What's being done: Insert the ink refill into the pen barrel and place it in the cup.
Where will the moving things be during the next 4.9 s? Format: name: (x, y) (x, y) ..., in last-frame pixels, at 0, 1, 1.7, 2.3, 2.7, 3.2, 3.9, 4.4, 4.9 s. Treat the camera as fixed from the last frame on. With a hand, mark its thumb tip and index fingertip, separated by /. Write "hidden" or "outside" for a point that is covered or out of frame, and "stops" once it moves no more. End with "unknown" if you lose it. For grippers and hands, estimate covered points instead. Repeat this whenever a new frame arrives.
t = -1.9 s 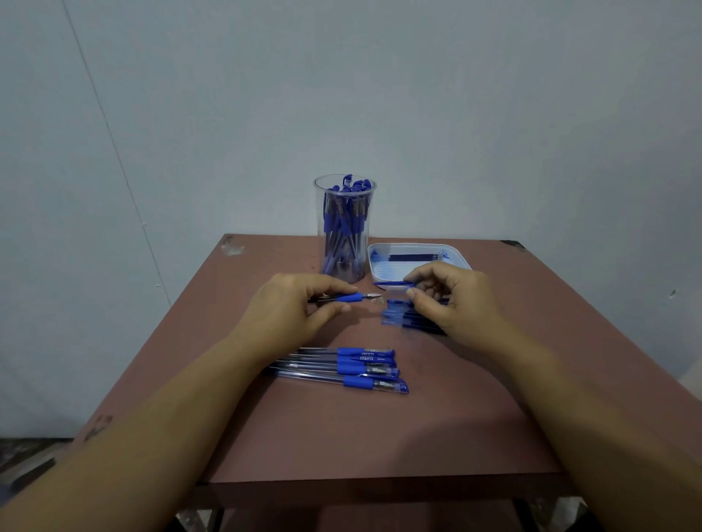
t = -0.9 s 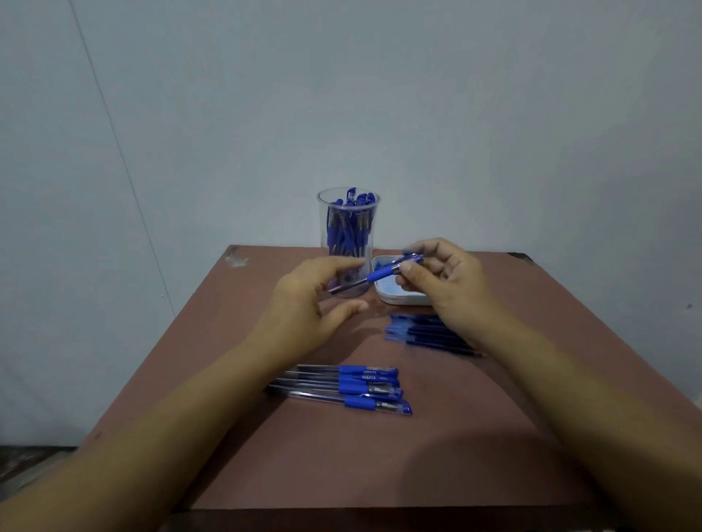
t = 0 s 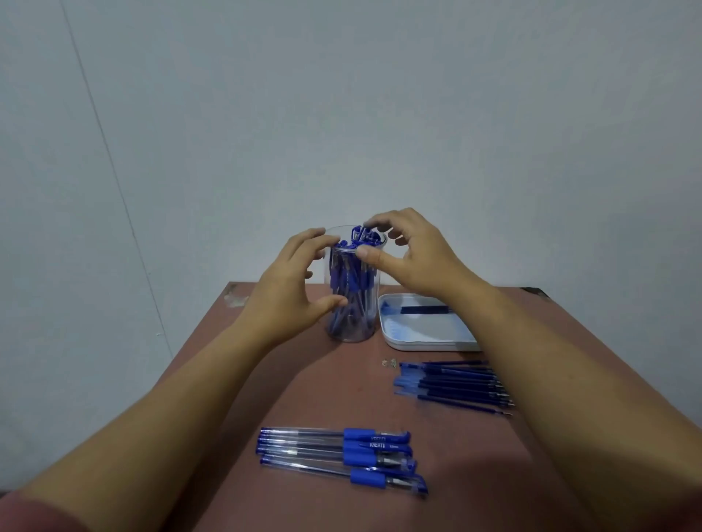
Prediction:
clear pen with blue grip: (335, 433) (335, 433) (359, 380) (362, 381) (347, 371) (346, 382) (349, 382) stops
clear pen cap with blue clip: (392, 437) (392, 437) (402, 378) (407, 376) (410, 395) (406, 435) stops
silver cone pen tip: hidden hidden hidden hidden (385, 364) (391, 380) (395, 380) stops
left hand: (344, 302)/(337, 237) (398, 493)/(376, 382) (384, 402)/(382, 360) (375, 381)/(392, 363) (360, 375)/(371, 355) (373, 386)/(381, 361) (372, 386)/(377, 359) (371, 390)/(378, 363) (373, 389)/(380, 367)
right hand: (360, 250)/(363, 227) (394, 424)/(390, 418) (407, 376)/(400, 371) (412, 370)/(403, 364) (414, 388)/(413, 383) (398, 376)/(395, 372) (393, 386)/(393, 364) (391, 386)/(386, 369) (392, 384)/(386, 370)

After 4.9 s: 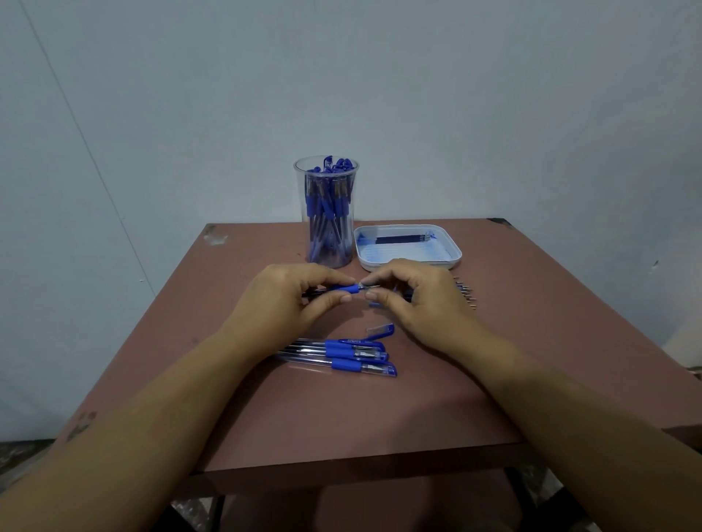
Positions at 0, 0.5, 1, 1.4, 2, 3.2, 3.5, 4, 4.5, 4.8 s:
clear pen with blue grip: (330, 290) (327, 288) (308, 280) (315, 286) (319, 290) (306, 281) (308, 284) (303, 280) stops
silver cone pen tip: (370, 287) (369, 284) (365, 315) stops
blue ink refill: hidden hidden (310, 279) (315, 286) (331, 289) (413, 284) (414, 284) (407, 276) stops
left hand: (349, 294)/(356, 277) (348, 291)/(349, 275) (330, 279)/(332, 264) (339, 289)/(343, 274) (344, 294)/(348, 279) (330, 285)/(333, 271) (332, 286)/(333, 273) (326, 282)/(329, 271) stops
right hand: (366, 291)/(360, 279) (369, 285)/(364, 278) (366, 310)/(351, 310) (362, 290)/(367, 270) (369, 294)/(364, 285) (416, 291)/(409, 289) (413, 288)/(405, 288) (400, 243)/(392, 241) (395, 244)/(389, 240) (396, 243)/(396, 247)

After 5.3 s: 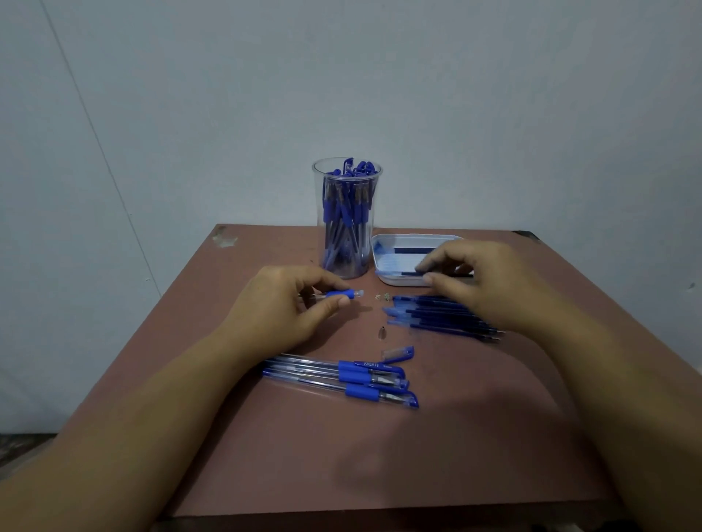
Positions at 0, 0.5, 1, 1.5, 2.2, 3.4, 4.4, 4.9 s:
clear pen with blue grip: (320, 295) (322, 290) (324, 285) (335, 291) (329, 277) (321, 278) (330, 281) (331, 283)
silver cone pen tip: (382, 332) (382, 332) (382, 332) (382, 332) (382, 332) (382, 308) (377, 282) (376, 283)
blue ink refill: (430, 274) (418, 286) (416, 288) (406, 290) (384, 276) (323, 278) hidden hidden
left hand: (348, 296)/(350, 286) (346, 291)/(349, 283) (348, 286)/(350, 275) (363, 293)/(366, 276) (356, 281)/(357, 262) (346, 278)/(349, 264) (354, 284)/(358, 267) (356, 285)/(359, 269)
right hand: (424, 278)/(416, 276) (413, 290)/(407, 288) (411, 294)/(406, 291) (394, 292)/(382, 287) (405, 280)/(406, 269) (378, 309)/(381, 314) (371, 293)/(362, 266) (375, 284)/(369, 273)

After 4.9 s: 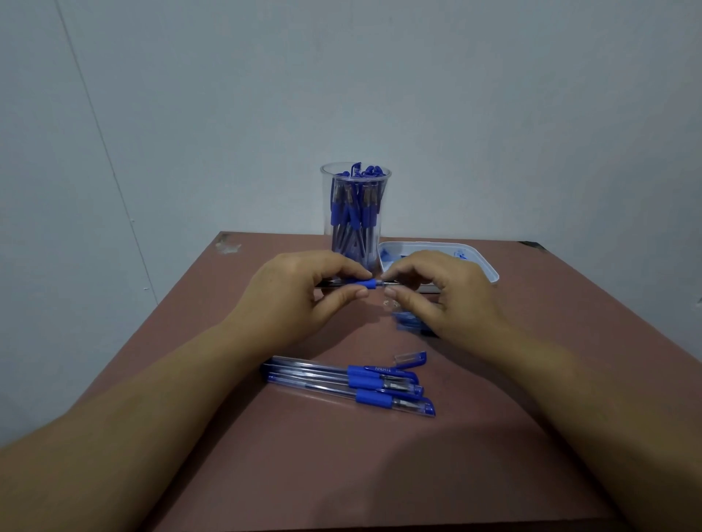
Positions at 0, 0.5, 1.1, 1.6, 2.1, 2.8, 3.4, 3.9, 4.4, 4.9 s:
clear pen with blue grip: (340, 284) (341, 285) (340, 285) (340, 286) (334, 283) (339, 287) (370, 280) (428, 123) (363, 170) (356, 214)
clear pen cap with blue clip: (409, 360) (409, 360) (409, 360) (409, 360) (409, 359) (401, 288) (417, 271) (484, 107) (384, 137) hidden
left hand: (366, 285)/(369, 270) (369, 287)/(371, 270) (370, 288)/(374, 271) (368, 288)/(373, 273) (360, 287)/(363, 270) (363, 294)/(368, 276) (383, 292)/(381, 265) (347, 236)/(331, 165) (344, 231)/(334, 171) (342, 231)/(331, 163)
right hand: (386, 285)/(380, 273) (388, 279)/(383, 287) (385, 282)/(385, 287) (383, 287)/(382, 285) (413, 360)/(401, 348) (405, 294)/(403, 284) (390, 273)/(392, 266) (456, 108)/(493, 90) (375, 137)/(367, 116) (372, 164)/(367, 154)

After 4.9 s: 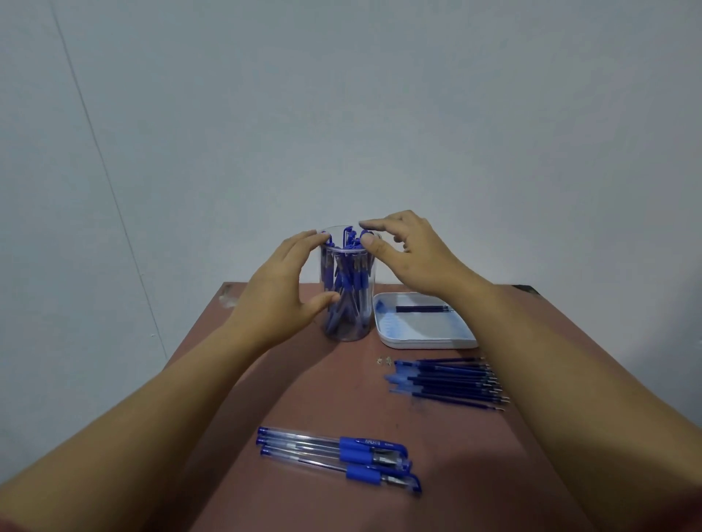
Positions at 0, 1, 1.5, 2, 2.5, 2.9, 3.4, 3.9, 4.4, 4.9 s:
clear pen with blue grip: (333, 440) (342, 430) (349, 382) (355, 367) (336, 369) (333, 374) stops
clear pen cap with blue clip: (388, 448) (393, 429) (398, 382) (402, 370) (411, 370) (385, 427) stops
silver cone pen tip: hidden hidden hidden hidden (370, 359) (375, 368) (379, 373) stops
left hand: (335, 295)/(324, 233) (380, 463)/(359, 368) (371, 399)/(368, 356) (378, 368)/(377, 350) (353, 365)/(372, 347) (357, 379)/(360, 357) (367, 385)/(365, 364) stops
right hand: (362, 236)/(358, 222) (377, 421)/(368, 414) (390, 371)/(388, 369) (396, 361)/(399, 357) (416, 358)/(418, 363) (386, 415)/(387, 407) (382, 385)/(382, 374) (382, 383)/(380, 365) (380, 379)/(376, 369) (377, 378)/(375, 362)

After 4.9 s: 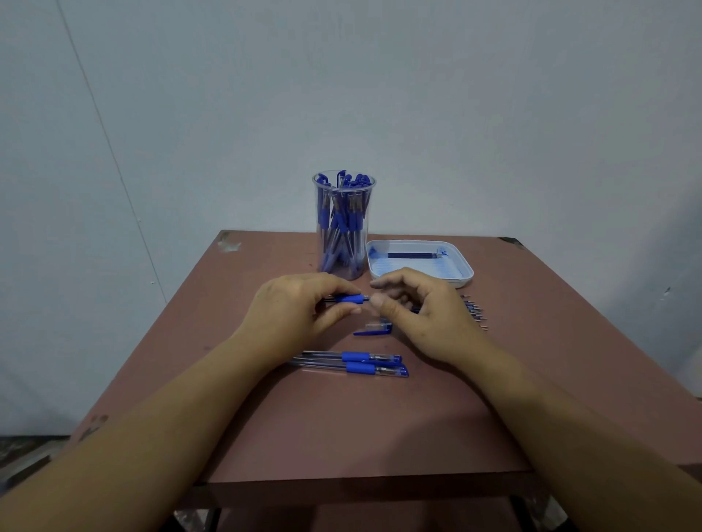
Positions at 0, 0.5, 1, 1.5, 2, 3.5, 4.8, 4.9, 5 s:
clear pen with blue grip: (332, 298) (321, 288) (314, 286) (325, 293) (333, 300) (318, 293) (324, 293) stops
silver cone pen tip: (373, 297) (370, 307) (365, 319) stops
blue ink refill: hidden (323, 288) (316, 286) (328, 293) (341, 300) (423, 299) hidden hidden hidden
blue ink refill: (411, 256) (411, 256) (411, 256) (411, 256) (411, 256) (413, 255) (418, 289) (417, 300) (416, 297)
left hand: (360, 304)/(359, 289) (341, 291)/(339, 279) (339, 289)/(334, 276) (350, 300)/(347, 286) (357, 310)/(358, 293) (346, 298)/(343, 285) (356, 300)/(351, 283) stops
right hand: (370, 299)/(369, 288) (375, 303)/(363, 301) (369, 316)/(364, 310) (367, 297)/(369, 285) (371, 304)/(363, 291) (412, 257)/(405, 249) (417, 299)/(417, 291) (415, 306)/(413, 297) (414, 304)/(413, 296)

